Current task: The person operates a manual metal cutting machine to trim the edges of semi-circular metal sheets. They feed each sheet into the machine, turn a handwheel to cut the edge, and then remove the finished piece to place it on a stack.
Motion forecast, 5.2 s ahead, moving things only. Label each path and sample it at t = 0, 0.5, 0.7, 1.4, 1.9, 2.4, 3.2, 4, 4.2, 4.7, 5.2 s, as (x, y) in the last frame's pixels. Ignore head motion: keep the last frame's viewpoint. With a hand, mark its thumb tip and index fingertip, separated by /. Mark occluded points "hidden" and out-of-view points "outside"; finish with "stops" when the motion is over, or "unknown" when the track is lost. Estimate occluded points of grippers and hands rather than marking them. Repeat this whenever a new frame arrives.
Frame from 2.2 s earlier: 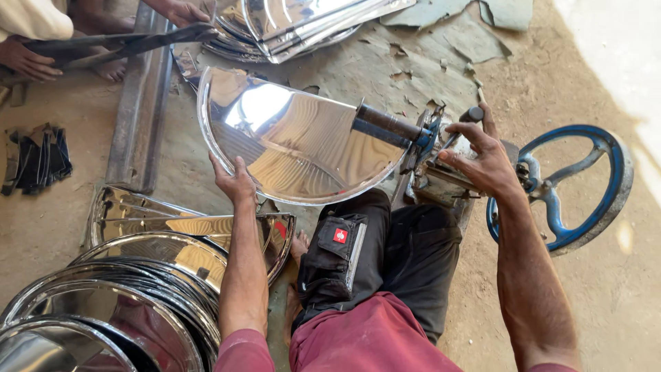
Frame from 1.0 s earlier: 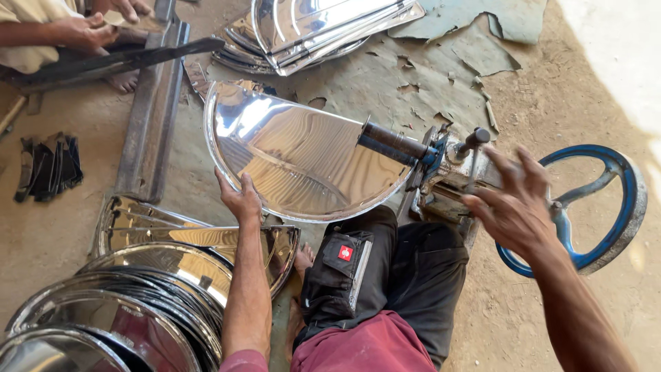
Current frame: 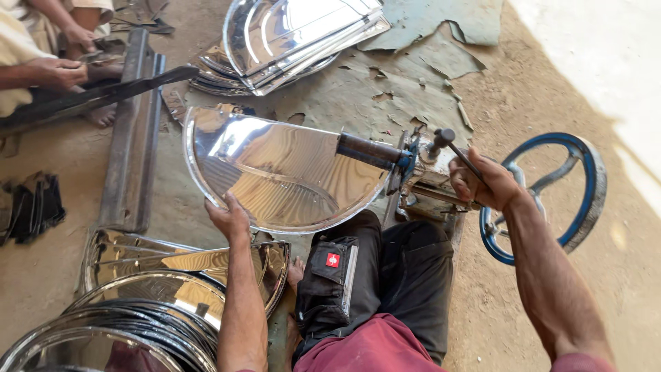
semi-circular shiny metal sheet: (279, 173) (277, 179) (280, 175) (280, 178) (287, 173) (291, 174) (299, 171) (307, 163) (308, 165) (319, 166) (322, 163)
screw lever with black knob: (460, 155) (431, 144) (422, 151) stops
left hand: (229, 192)/(208, 191) (230, 199)/(214, 202) (231, 198)/(225, 199) (201, 188)/(219, 200) (210, 194)/(229, 201) (211, 202)/(232, 204) (202, 189)/(222, 190) (221, 207)/(234, 205) (228, 205)/(225, 210) (235, 170)/(222, 174) (239, 173)/(224, 177)
right hand: (470, 147)/(452, 171) (426, 131)/(407, 142) (424, 162)/(424, 161) (580, 174)/(586, 179) (556, 210)/(581, 216) (575, 169)/(579, 174) (573, 153)/(584, 157) (543, 231)/(558, 233) (557, 217)/(584, 220) (574, 167)/(593, 166) (572, 218)/(588, 213)

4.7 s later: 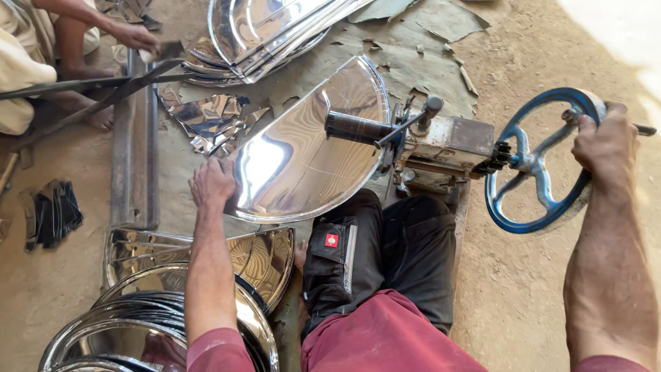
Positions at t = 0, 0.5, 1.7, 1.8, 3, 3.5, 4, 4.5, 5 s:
semi-circular shiny metal sheet: (315, 148) (317, 144) (327, 130) (326, 132) (324, 120) (322, 113) (320, 112) (322, 104) (321, 104)
left hand: (230, 159)/(219, 165) (234, 162)/(221, 168) (255, 178)/(248, 191) (254, 177)/(245, 189) (287, 179)/(294, 187) (307, 175)/(314, 190) (316, 174)/(316, 176) (323, 165)/(325, 170) (324, 160)/(320, 155)
right hand: (581, 121)/(604, 118) (580, 176)/(597, 169) (564, 195)/(582, 196) (582, 153)/(614, 154) (580, 112)/(590, 113) (552, 191)/(562, 195) (578, 121)/(596, 122) (558, 184)/(583, 181) (578, 115)/(588, 119)

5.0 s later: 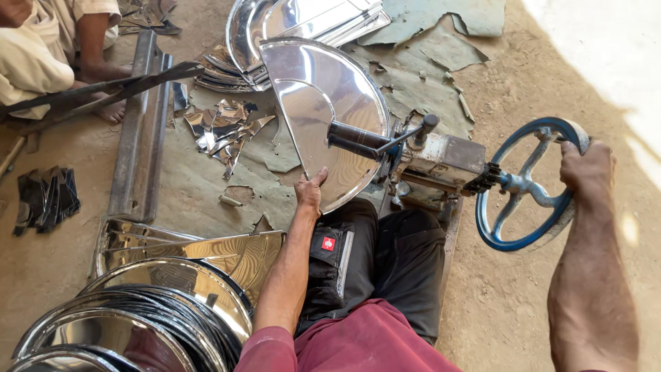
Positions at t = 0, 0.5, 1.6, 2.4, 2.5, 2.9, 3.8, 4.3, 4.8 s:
semi-circular shiny metal sheet: (327, 116) (318, 110) (322, 107) (317, 101) (316, 102) (317, 101) (309, 102) (313, 94) (311, 95)
screw lever with black knob: (407, 135) (407, 135) (407, 135) (407, 135) (407, 135) (407, 135) (407, 135) (417, 131) (445, 120)
left hand: (326, 169)/(322, 164) (337, 157)/(328, 155) (346, 167)/(337, 160) (354, 154)/(344, 150) (348, 156)/(341, 152) (288, 107)/(298, 110) (295, 101)/(292, 109) (330, 127)/(328, 117) (331, 130)/(330, 123)
right hand: (565, 146)/(574, 150) (549, 215)/(563, 218) (563, 148)/(580, 147) (549, 203)/(575, 205) (554, 188)/(590, 187) (568, 149)/(588, 151) (530, 242)/(541, 250) (385, 153)/(403, 138) (450, 117)/(449, 124)

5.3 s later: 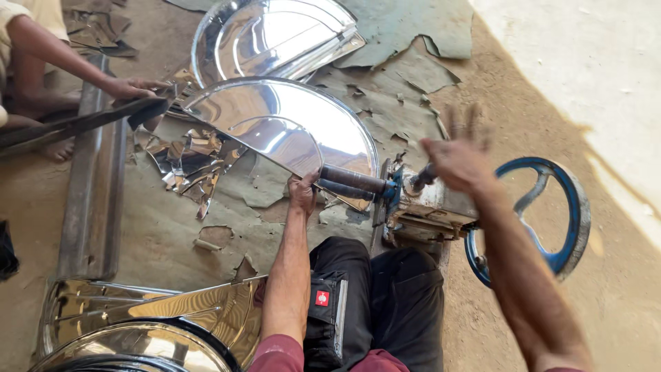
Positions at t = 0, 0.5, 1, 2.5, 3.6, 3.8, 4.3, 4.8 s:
semi-circular shiny metal sheet: (289, 132) (279, 132) (207, 174) outside outside outside outside (190, 362)
screw lever with black knob: (434, 165) (430, 172) (427, 169) (441, 200) stops
left hand: (316, 169)/(314, 161) (312, 169)/(313, 164) (228, 224)/(233, 214) outside outside outside outside (150, 338)/(141, 351)
right hand: (420, 150)/(423, 147) (407, 185)/(423, 183) (396, 188)/(413, 188) (410, 300)/(406, 283) (405, 219)/(397, 228) (395, 205)/(393, 221) (389, 207)/(390, 221) (394, 212)/(385, 221)

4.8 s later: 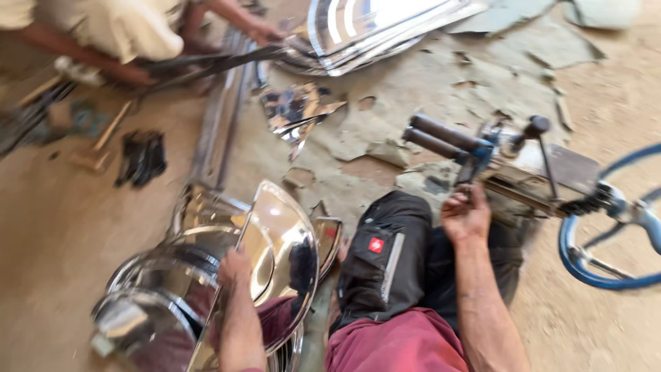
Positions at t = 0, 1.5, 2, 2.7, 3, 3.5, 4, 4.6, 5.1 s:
semi-circular shiny metal sheet: (266, 274) (280, 255) (280, 255) (280, 255) (280, 255) (280, 255) (273, 273) (281, 236) (306, 217)
sliding metal guide plate: (473, 157) (472, 164) (474, 161) (471, 161) (475, 156) (443, 145) (439, 148) stops
left hand: (243, 242)/(235, 251) (459, 198)/(471, 208) (458, 201)/(469, 215) (467, 180)/(453, 183) (471, 165)/(463, 178) (437, 154)/(432, 176) (251, 243)/(230, 243) (249, 208)/(241, 224) (309, 163)/(290, 169)
right hand: (483, 182)/(470, 189) (542, 103)/(534, 111) (472, 115)/(477, 130) (567, 232)/(555, 236) (526, 256)/(519, 256) (512, 254)/(510, 254) (458, 238)/(455, 240) (437, 226)/(439, 218) (387, 205)/(382, 197)

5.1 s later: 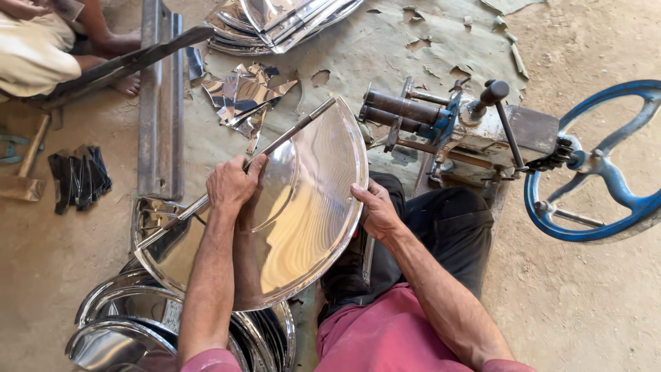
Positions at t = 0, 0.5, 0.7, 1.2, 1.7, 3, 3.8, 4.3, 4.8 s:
semi-circular shiny metal sheet: (274, 212) (261, 184) (266, 168) (276, 151) (273, 136) (277, 131) (274, 131) (184, 162) (277, 195)
left hand: (263, 157)/(245, 166) (212, 248)/(206, 245) (218, 215)/(205, 206) (232, 189)/(201, 172) (221, 164)/(198, 142) (240, 174)/(201, 155) (233, 170)/(194, 152) (168, 216)/(112, 187) (311, 264)/(309, 234)
right hand: (355, 187)/(349, 179) (355, 175)/(350, 169) (355, 167)/(350, 160) (351, 174)/(349, 164) (363, 166)/(364, 157) (439, 175)/(455, 171) (440, 196)/(448, 192) (426, 208)/(430, 201) (322, 205)/(321, 200)

